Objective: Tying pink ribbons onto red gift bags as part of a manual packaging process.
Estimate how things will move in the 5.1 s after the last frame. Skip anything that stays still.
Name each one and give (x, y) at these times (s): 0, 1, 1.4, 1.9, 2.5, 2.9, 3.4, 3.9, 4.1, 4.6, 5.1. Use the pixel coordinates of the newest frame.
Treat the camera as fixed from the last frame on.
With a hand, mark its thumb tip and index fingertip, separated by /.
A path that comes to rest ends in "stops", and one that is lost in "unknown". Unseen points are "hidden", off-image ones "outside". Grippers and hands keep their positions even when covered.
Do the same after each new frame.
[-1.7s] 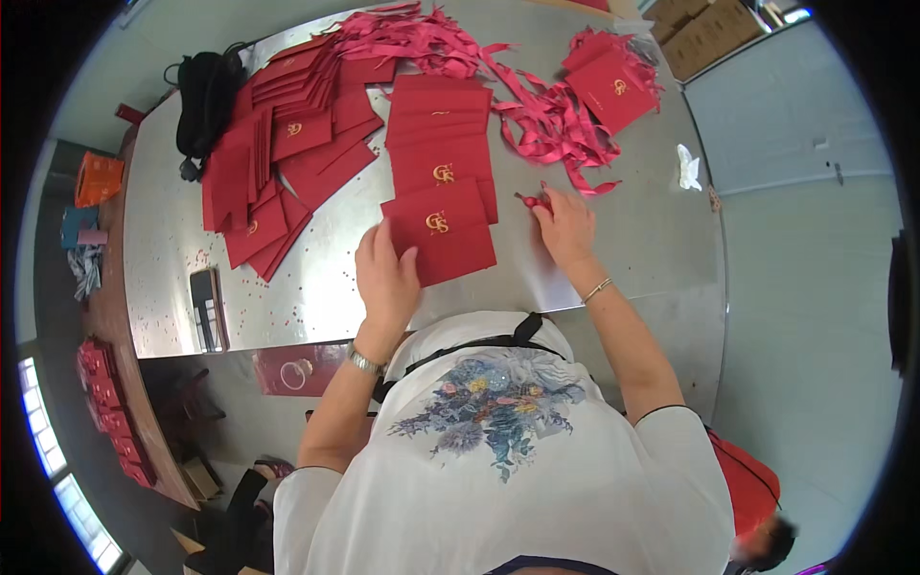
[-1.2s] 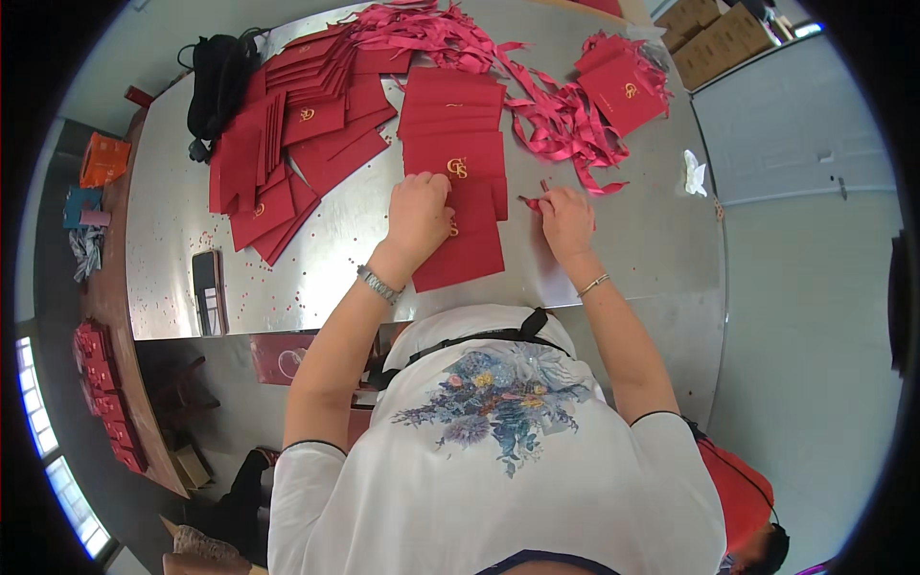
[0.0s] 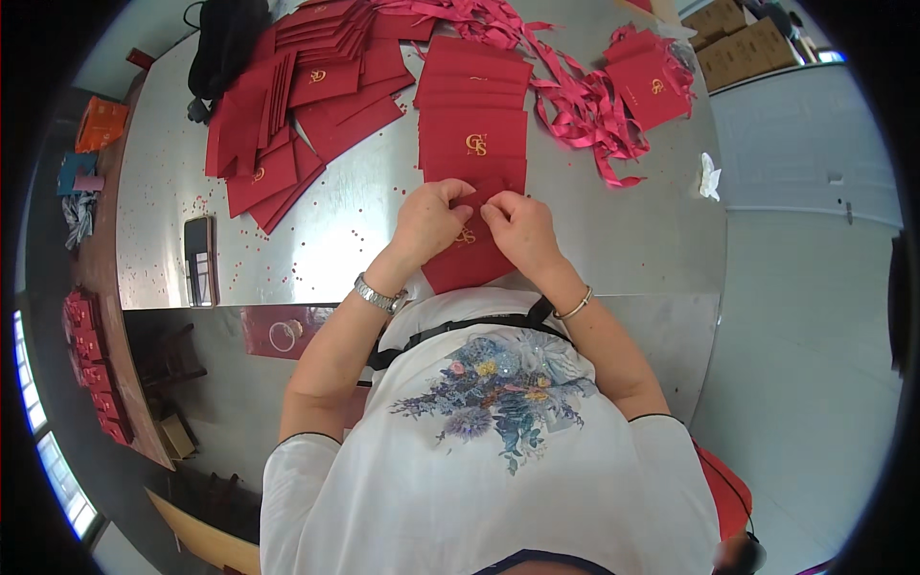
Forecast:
pink satin ribbon: hidden (485, 203) (487, 218) (508, 213) (491, 241) (484, 241) (516, 221) (516, 212) (501, 217) (466, 190) (465, 188)
left hand: (468, 211)/(469, 197) (449, 186)/(449, 184) (423, 217)/(430, 191) (433, 215)/(432, 204) (425, 218)/(422, 205) (426, 218)/(424, 207) (413, 217)/(408, 209) (415, 219)/(412, 209) (422, 223)/(421, 213) (436, 226)/(440, 214) (441, 228)/(441, 213)
right hand: (485, 208)/(489, 207) (485, 218)/(486, 191) (499, 222)/(502, 193) (536, 237)/(530, 220) (531, 285)/(519, 277) (499, 213)/(506, 207) (564, 245)/(559, 249) (611, 252)/(606, 238) (576, 229)/(563, 219) (455, 231)/(458, 235) (453, 228)/(461, 230)

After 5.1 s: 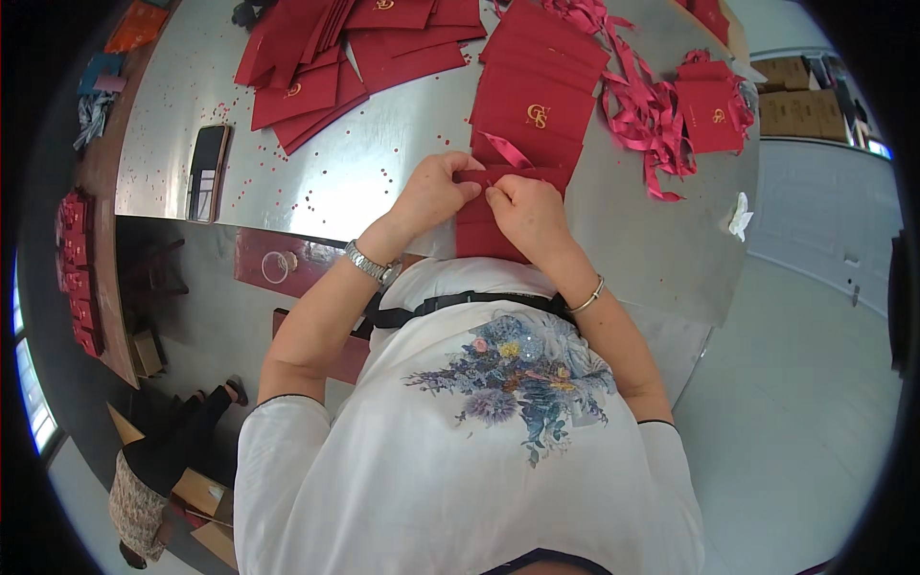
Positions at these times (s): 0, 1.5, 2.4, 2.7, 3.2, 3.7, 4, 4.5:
red gift bag with gold logo: (492, 217) (499, 219) (495, 217) (495, 219) (496, 216) (511, 212) stops
pink satin ribbon: (510, 155) (504, 147) (510, 150) (512, 152) (487, 166) (516, 178) (519, 176) (522, 166)
left hand: (477, 190)/(479, 174) (470, 185)/(475, 180) (481, 172)/(476, 176) (482, 171)/(476, 174) (458, 98)/(457, 102) (494, 167)/(505, 156) (505, 172)/(506, 168) (497, 170)/(500, 166)
right hand: (490, 192)/(496, 197) (485, 190)/(491, 195) (479, 196)/(497, 182) (478, 200)/(498, 179) (483, 206)/(502, 192) (552, 145)/(552, 140) (518, 149)/(531, 154) (536, 144)/(539, 139)

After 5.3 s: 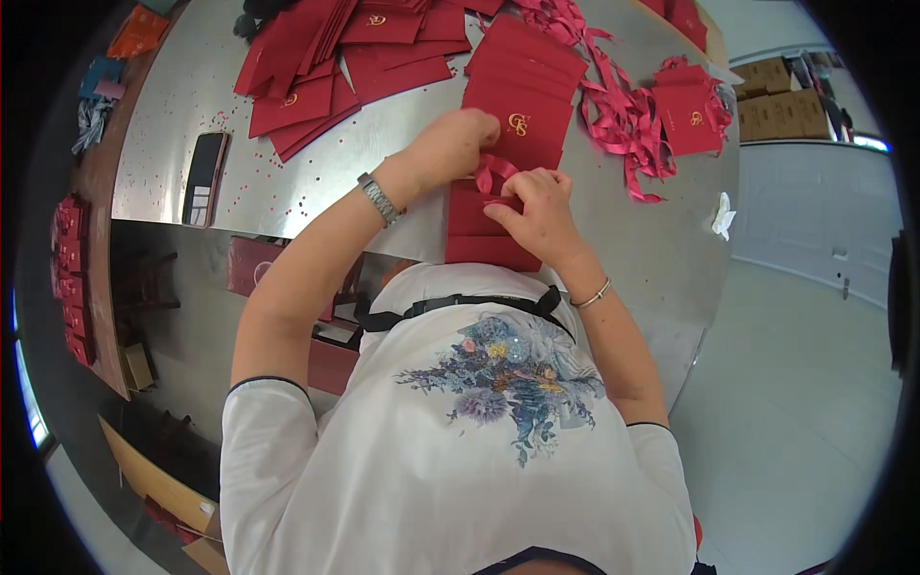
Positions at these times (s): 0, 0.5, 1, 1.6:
pink satin ribbon: (493, 174) (497, 175) (513, 174) (512, 159)
left hand: (479, 146)/(484, 145) (470, 175)/(479, 173) (493, 181)/(507, 171) (511, 194)/(510, 186)
right hand: (490, 210)/(507, 198) (490, 211)/(507, 199) (526, 178)/(526, 165) (523, 160)/(527, 167)

